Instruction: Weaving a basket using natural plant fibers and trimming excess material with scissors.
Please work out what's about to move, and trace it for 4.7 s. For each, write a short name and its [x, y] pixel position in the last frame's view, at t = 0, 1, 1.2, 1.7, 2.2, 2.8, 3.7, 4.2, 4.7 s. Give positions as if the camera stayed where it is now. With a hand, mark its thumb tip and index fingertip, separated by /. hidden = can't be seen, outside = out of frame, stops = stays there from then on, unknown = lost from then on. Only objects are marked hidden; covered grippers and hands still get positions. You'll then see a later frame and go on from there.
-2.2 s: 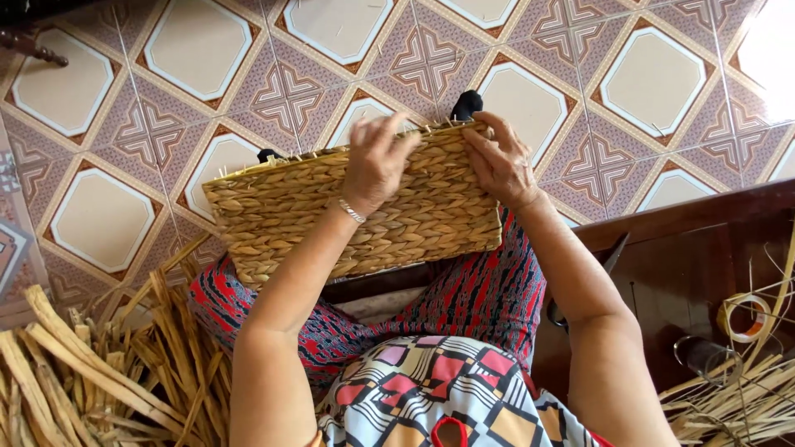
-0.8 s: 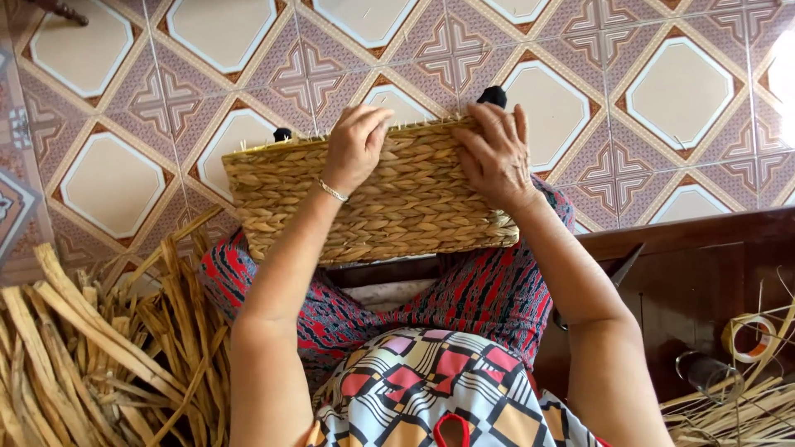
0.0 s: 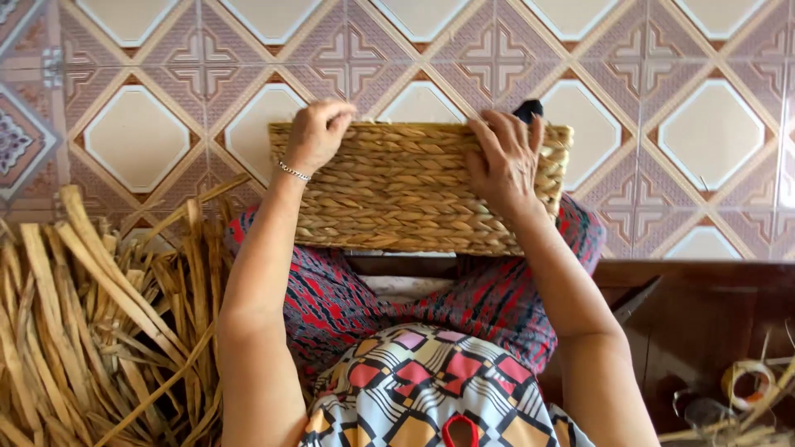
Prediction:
woven rectangular basket: [416, 186] [420, 176] [419, 177] [417, 174] [426, 179] [417, 179] [456, 164] [431, 170] [448, 164]
left hand: [348, 109]/[351, 103] [307, 107]/[310, 114] [313, 113]/[307, 128] [304, 112]/[305, 110] [404, 86]/[400, 72] [489, 129]/[455, 143] [349, 123]/[361, 117] [374, 130]/[370, 123] [401, 136]/[391, 148]
right hand: [465, 151]/[468, 119] [420, 106]/[426, 104] [417, 112]/[433, 122] [425, 111]/[434, 119] [588, 138]/[594, 131] [603, 154]/[578, 134] [566, 136]/[558, 137] [516, 148]/[518, 141] [539, 118]/[544, 95]

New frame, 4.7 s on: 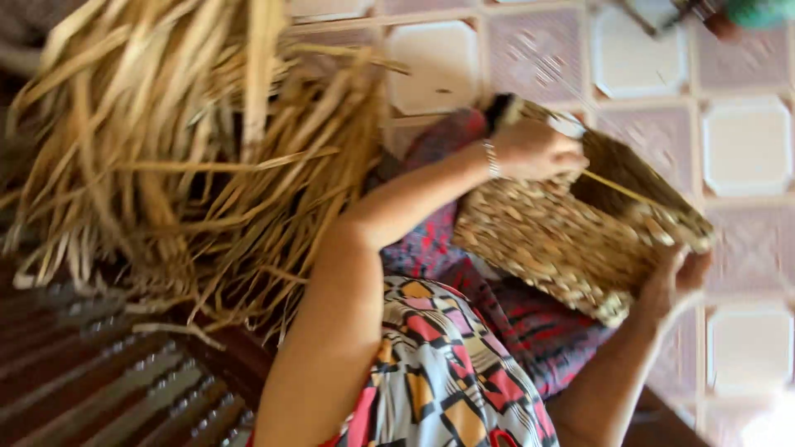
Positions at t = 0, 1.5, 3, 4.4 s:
woven rectangular basket: [578, 217] [562, 227] [549, 224] [549, 224]
long dried fiber stalk: hidden [364, 116] [636, 152] [288, 158]
left hand: [577, 166]/[554, 166] [405, 105]/[397, 97] outside [217, 65]/[222, 50]
right hand: [679, 248]/[698, 234] [542, 161]/[556, 136] [740, 333]/[735, 322] [370, 183]/[374, 134]

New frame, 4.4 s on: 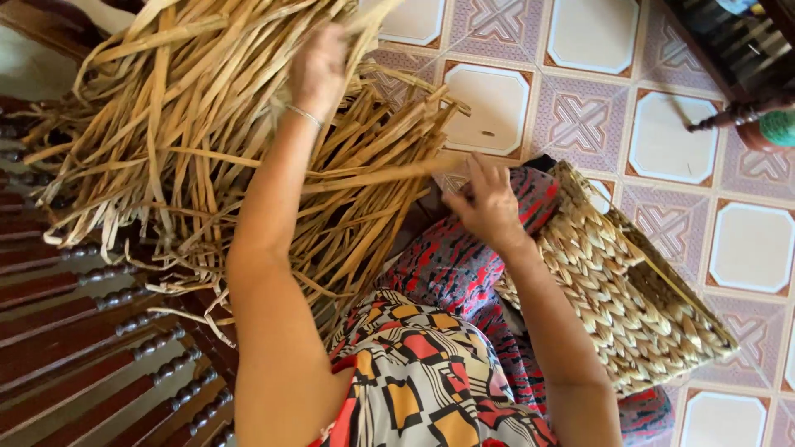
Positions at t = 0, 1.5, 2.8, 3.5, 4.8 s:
black scissors: hidden [554, 435] outside outside outside
long flat tan fiber strand: [360, 31] [630, 245] [658, 355] [728, 375] [586, 248]
left hand: [329, 54]/[340, 42] [730, 83]/[720, 88] [713, 329]/[724, 329] [779, 325]/outside [509, 75]/[519, 17]
right hand: [451, 204]/[472, 160] [577, 421]/[575, 431] outside/[663, 392] [565, 442]/outside [667, 355]/[674, 351]

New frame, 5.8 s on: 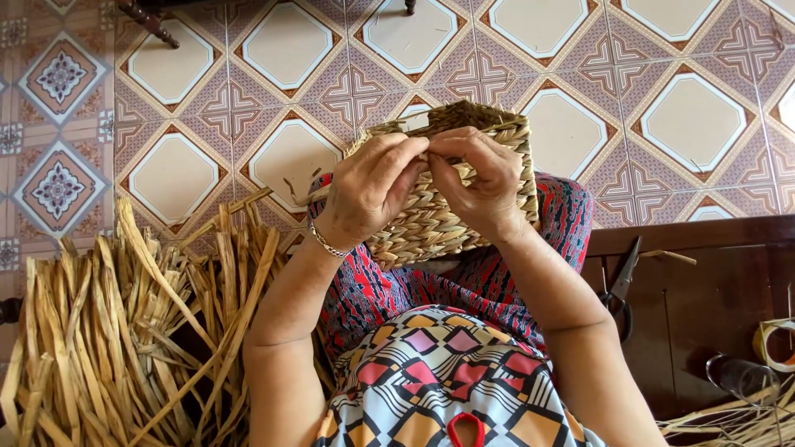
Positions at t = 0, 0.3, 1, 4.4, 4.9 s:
long flat tan fiber strand: [425, 155] [419, 154] [414, 120] [517, 149] [457, 154]
left hand: [424, 163]/[422, 139] [413, 155]/[411, 142] [379, 127]/[389, 106] [423, 131]/[432, 120] [404, 146]/[408, 149]
right hand: [435, 154]/[431, 148] [435, 148]/[432, 150] [464, 96]/[454, 102] unknown

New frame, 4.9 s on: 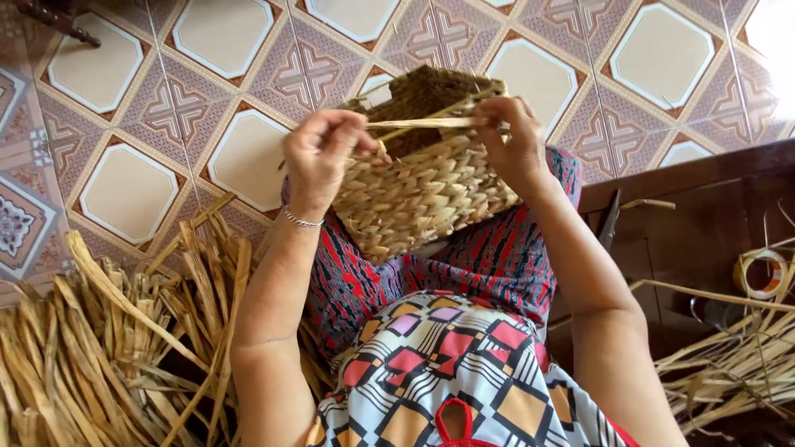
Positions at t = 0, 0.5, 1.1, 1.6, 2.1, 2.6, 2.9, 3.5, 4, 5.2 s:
woven rectangular basket: [425, 164] [425, 164] [425, 164] [439, 161] [443, 162] [443, 161] [431, 161] [435, 163] [438, 149] [459, 122]
long flat tan fiber strand: [420, 123] [425, 130] [547, 187] [537, 205] [521, 208] [510, 201] [457, 120] [423, 131] [401, 134] [530, 173]
left hand: [363, 121]/[369, 123] [410, 122]/[421, 122] [423, 139]/[444, 141] [384, 129]/[387, 125] [410, 133]/[405, 136] [403, 130]/[399, 136] [416, 147]/[412, 145] [407, 144]/[408, 129] [402, 142]/[395, 126] [466, 159]/[457, 133]
right hand: [477, 132]/[477, 108] [458, 143]/[458, 146] [498, 173]/[502, 145] [471, 166]/[472, 168] [442, 158]/[442, 162] [454, 176]/[453, 173] [477, 116]/[490, 110] [407, 77]/[415, 76] [428, 156]/[427, 146] [539, 215]/[566, 212]

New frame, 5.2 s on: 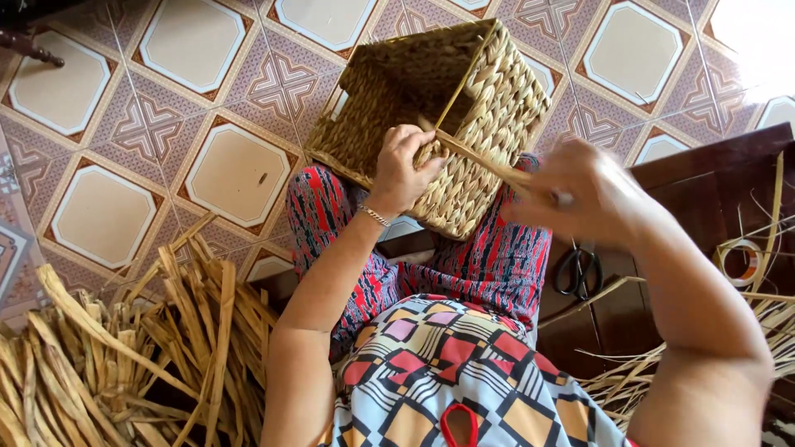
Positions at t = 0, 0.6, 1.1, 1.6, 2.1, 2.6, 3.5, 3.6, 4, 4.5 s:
long flat tan fiber strand: [503, 170] [409, 226] [289, 160] [216, 135] [245, 137] [324, 111] [322, 80] [334, 67] [313, 84] [323, 72]
left hand: [441, 159]/[431, 135] [397, 125]/[422, 136] [299, 122]/[309, 127] [157, 132]/[149, 126] [148, 131]/[146, 125] [383, 130]/[384, 131] [411, 144]/[410, 132] [414, 143]/[410, 131] [411, 141]/[412, 129] [408, 134]/[414, 136]
right hand: [513, 212]/[540, 206] [451, 141]/[452, 141] [429, 128]/[445, 128] [434, 142]/[441, 125] [425, 148]/[446, 138] [422, 146]/[444, 137] [426, 149]/[439, 136] [426, 149]/[438, 136] [428, 153]/[434, 140] [423, 155]/[427, 154]

